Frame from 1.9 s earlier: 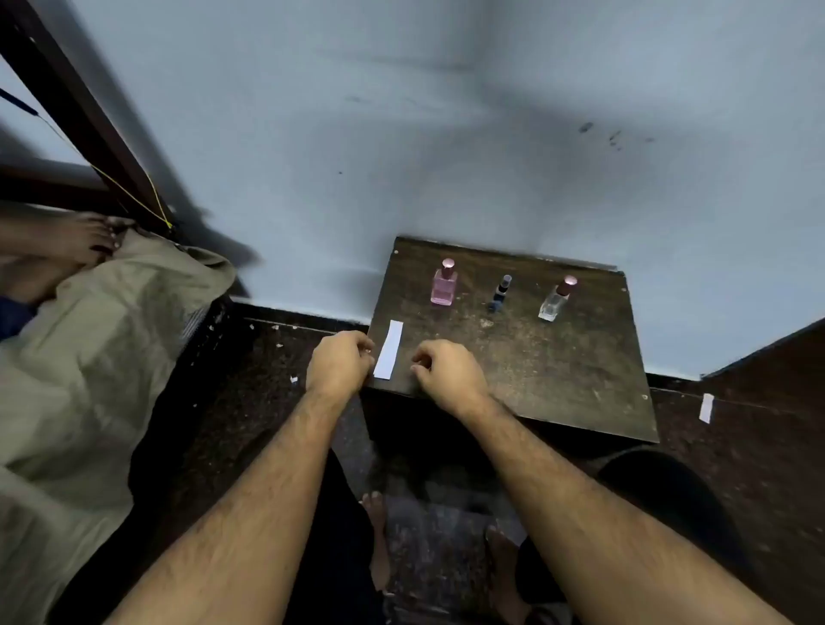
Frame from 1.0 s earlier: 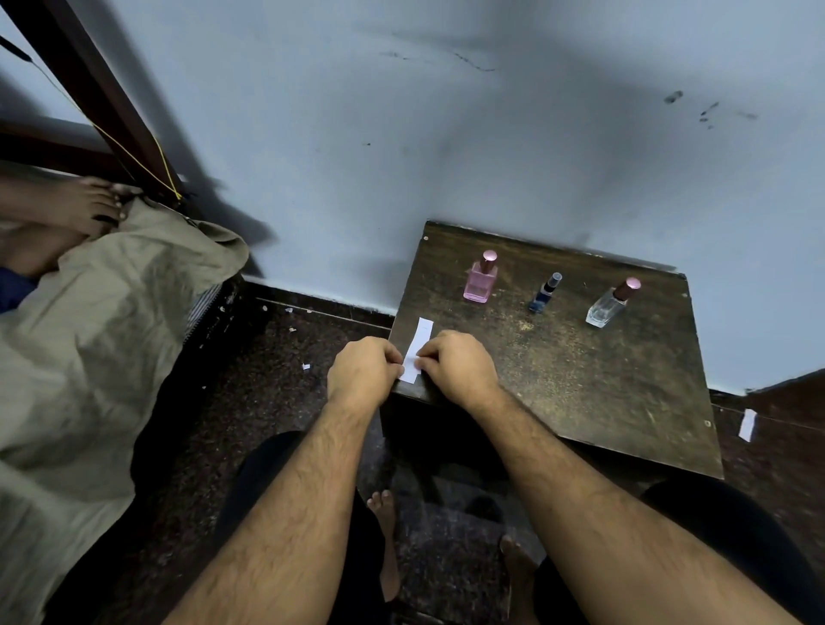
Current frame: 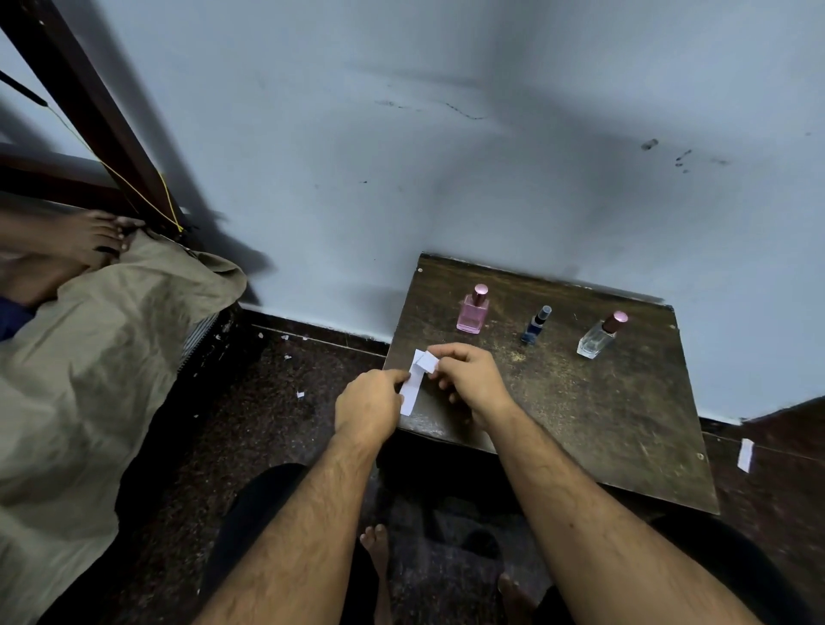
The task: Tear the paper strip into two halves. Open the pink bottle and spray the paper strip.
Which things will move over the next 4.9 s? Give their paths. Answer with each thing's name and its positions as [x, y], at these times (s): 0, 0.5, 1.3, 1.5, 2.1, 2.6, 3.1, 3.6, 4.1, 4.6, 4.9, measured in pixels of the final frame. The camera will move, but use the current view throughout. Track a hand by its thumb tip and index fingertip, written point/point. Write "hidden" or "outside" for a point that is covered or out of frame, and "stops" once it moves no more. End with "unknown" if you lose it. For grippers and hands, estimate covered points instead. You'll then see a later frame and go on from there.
white paper strip: [424, 363] [427, 363] [428, 368] [425, 370] [433, 325] [463, 358] [470, 377] [439, 371] [441, 373] [464, 356] [457, 348]
left hand: [394, 393]/[413, 367] [398, 390]/[412, 365] [403, 393]/[413, 373] [401, 395]/[413, 374] [397, 386]/[407, 371] [435, 352]/[449, 381] [461, 366]/[458, 375] [425, 357]/[427, 364] [426, 353]/[430, 366] [469, 333]/[449, 289] [469, 325]/[461, 300]
right hand: [440, 373]/[427, 355] [419, 372]/[427, 359] [437, 364]/[435, 366] [439, 362]/[435, 364] [459, 310]/[449, 316] [487, 362]/[484, 359] [496, 407]/[490, 404] [489, 394]/[487, 394] [484, 321]/[500, 295] [472, 296]/[478, 285] [473, 296]/[477, 288]

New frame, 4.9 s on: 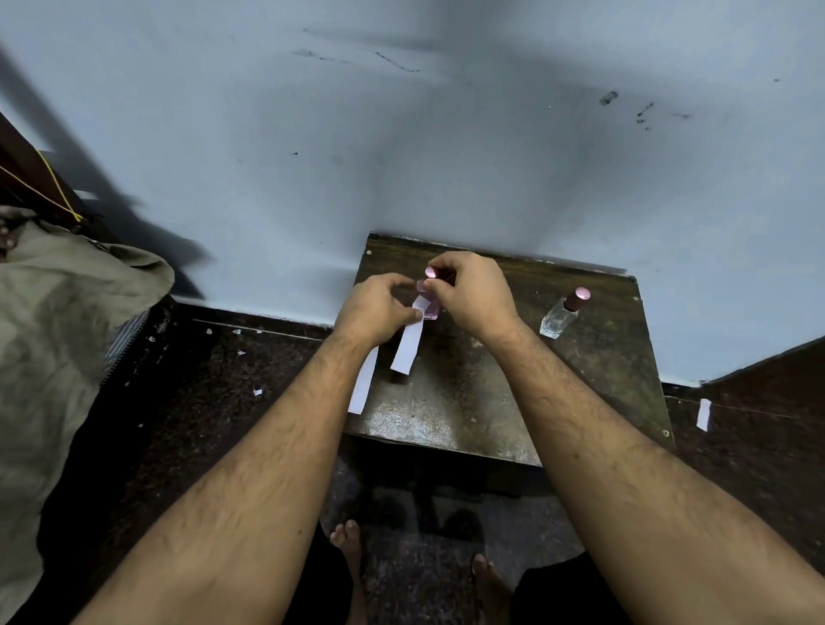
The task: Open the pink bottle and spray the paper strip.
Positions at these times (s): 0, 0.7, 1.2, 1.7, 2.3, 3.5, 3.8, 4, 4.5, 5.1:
white paper strip: [410, 339] [414, 386] [414, 385] [414, 385] [414, 385] [414, 386] [435, 371] [436, 362] [471, 372] [580, 408]
pink perfume bottle: [429, 300] [429, 300] [426, 301] [415, 300] [409, 299] [461, 300] [476, 315] [520, 323] [638, 372] hidden
pink bottle cap: [431, 274] [431, 274] [430, 276] [465, 267] [443, 314] stops
left hand: [422, 313]/[413, 284] [416, 360]/[405, 368] [428, 301]/[428, 282] [417, 302]/[412, 279] [404, 304]/[400, 270] [416, 350]/[416, 348] [414, 340]/[411, 348] [404, 337]/[392, 325] [415, 309]/[429, 301] [448, 253]/[445, 214]
right hand: [423, 280]/[428, 271] [424, 279]/[430, 269] [427, 280]/[427, 272] [459, 269]/[465, 255] [442, 321]/[446, 308] [459, 293]/[469, 285] [479, 294]/[485, 297] [519, 290]/[522, 298] [630, 342]/[648, 298] unknown

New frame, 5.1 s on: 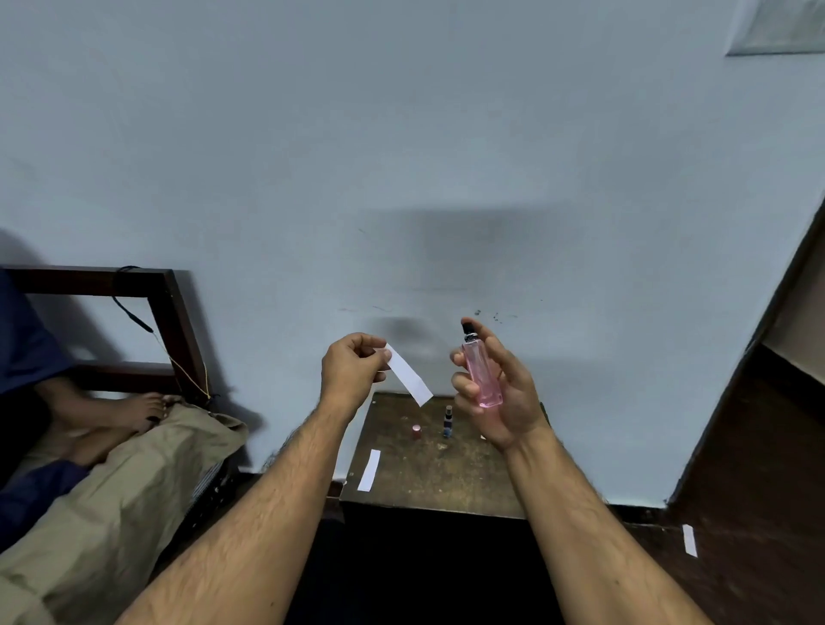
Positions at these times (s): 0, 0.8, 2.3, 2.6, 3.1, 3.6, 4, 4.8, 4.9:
white paper strip: [407, 375] [412, 366] [404, 337] [404, 334] [404, 334] [404, 335] [398, 336] [393, 395] [391, 403]
pink perfume bottle: [481, 371] [470, 362] [468, 346] [466, 347] [466, 350] [472, 347] [476, 348] [466, 392] [462, 396]
left hand: [383, 353]/[382, 346] [389, 343]/[388, 336] [376, 319]/[377, 311] [375, 315]/[376, 307] [380, 317]/[382, 309] [381, 318]/[384, 312] [378, 323]/[380, 316] [375, 389]/[377, 382] [374, 397]/[375, 390]
right hand: [477, 341]/[456, 322] [470, 338]/[445, 326] [447, 344]/[453, 308] [446, 343]/[451, 311] [447, 347]/[450, 319] [452, 343]/[457, 312] [457, 346]/[462, 312] [456, 381]/[468, 354] [451, 388]/[462, 363]

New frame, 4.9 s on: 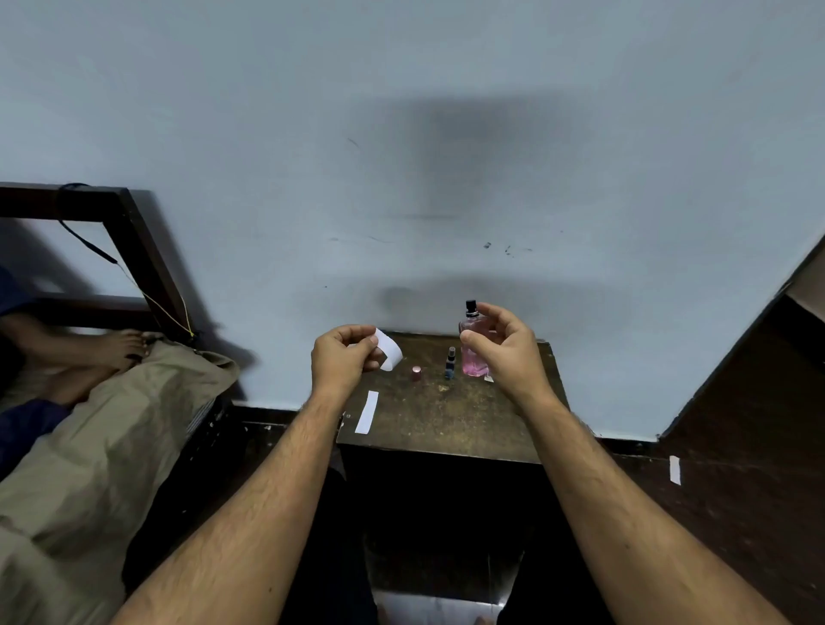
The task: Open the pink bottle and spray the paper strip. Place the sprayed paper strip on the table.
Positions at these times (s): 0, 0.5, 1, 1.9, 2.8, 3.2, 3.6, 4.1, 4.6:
white paper strip: [391, 349] [379, 389] [379, 401] [387, 397] [413, 368] [428, 348] [431, 342] [431, 342] [429, 353]
pink perfume bottle: [474, 344] [446, 363] [419, 375] [400, 365] stops
left hand: [371, 342]/[372, 334] [363, 383]/[364, 377] [366, 397]/[369, 390] [378, 394]/[370, 383] [404, 367]/[398, 352] [401, 367]/[417, 355] [395, 369]/[408, 354] [400, 362]/[393, 347] [402, 367]/[398, 352]
right hand: [462, 334]/[474, 305] [456, 356]/[450, 349] [414, 368]/[412, 360] [400, 364]/[397, 349] [416, 354]/[416, 358] [445, 323]/[447, 327] [456, 317]/[456, 321] [459, 323]/[462, 323] [458, 330]/[459, 333]

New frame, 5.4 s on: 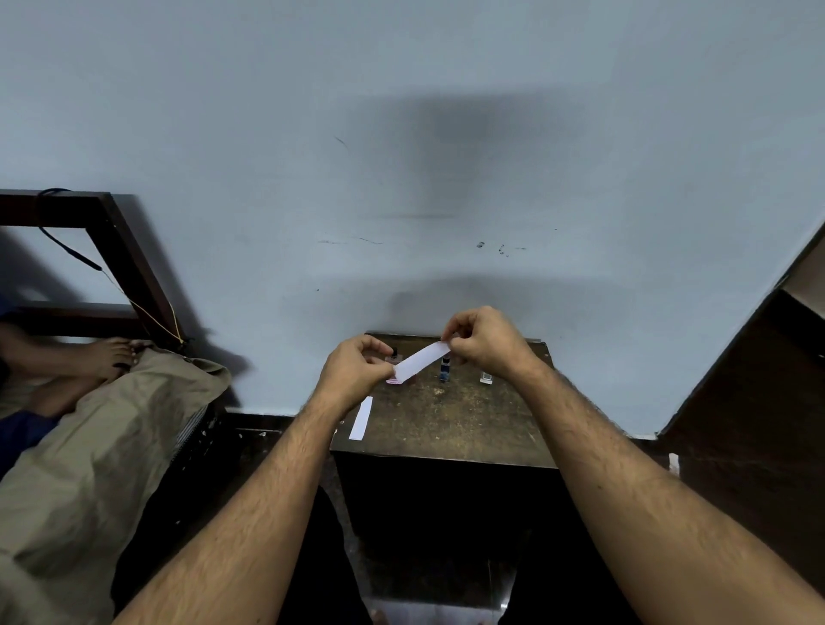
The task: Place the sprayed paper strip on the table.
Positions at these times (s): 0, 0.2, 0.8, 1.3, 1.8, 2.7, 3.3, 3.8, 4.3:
white paper strip: [420, 361] [419, 356] [430, 323] [433, 334] [447, 353] [443, 340] [425, 338] [424, 349] [441, 353]
left hand: [391, 372]/[392, 356] [389, 364]/[389, 352] [370, 371]/[374, 366] [372, 394]/[373, 384] [381, 414]/[372, 392] [391, 422]/[371, 391] [387, 424]/[367, 393] stops
right hand: [456, 344]/[443, 344] [456, 343]/[443, 342] [454, 321]/[447, 314] [460, 322]/[452, 318] [464, 341]/[459, 340] [454, 332]/[448, 332] [443, 329]/[440, 325] [446, 333]/[443, 332] [464, 341]/[458, 342]

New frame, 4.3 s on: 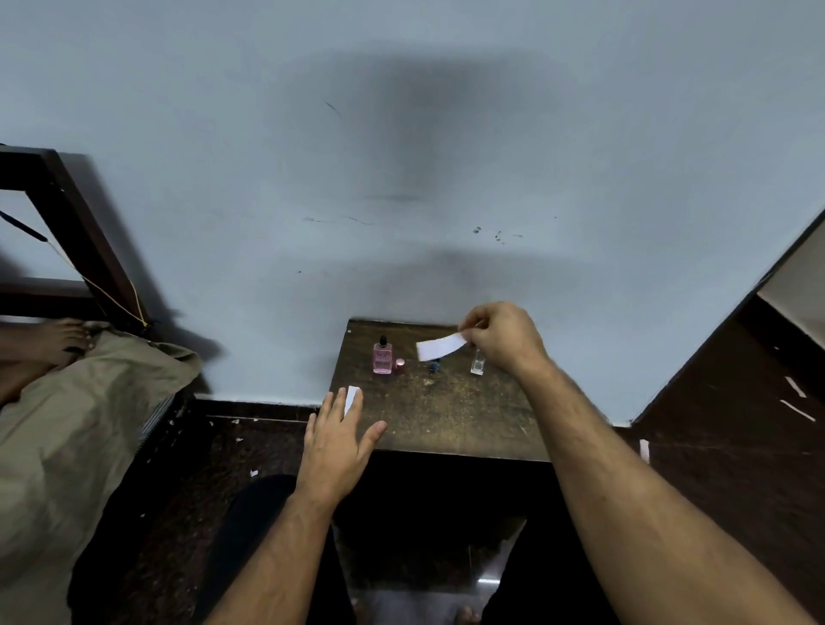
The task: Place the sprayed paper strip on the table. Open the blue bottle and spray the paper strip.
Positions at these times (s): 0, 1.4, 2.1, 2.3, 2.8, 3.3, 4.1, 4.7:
white paper strip: [441, 347] [436, 344] [436, 366] [425, 380] [397, 412] [387, 415] stops
left hand: [379, 423]/[358, 388] [379, 423]/[358, 390] [357, 412]/[362, 404] [350, 405]/[365, 405] [351, 397]/[361, 398] [364, 391]/[368, 384] [367, 398]/[369, 391] [367, 398]/[370, 389]
right hand: [466, 335]/[460, 335] [454, 334]/[451, 332] [449, 357]/[447, 354] [444, 365]/[441, 362] [406, 401]/[402, 400] [398, 393]/[390, 396] [388, 392]/[394, 387] [385, 400]/[389, 388]

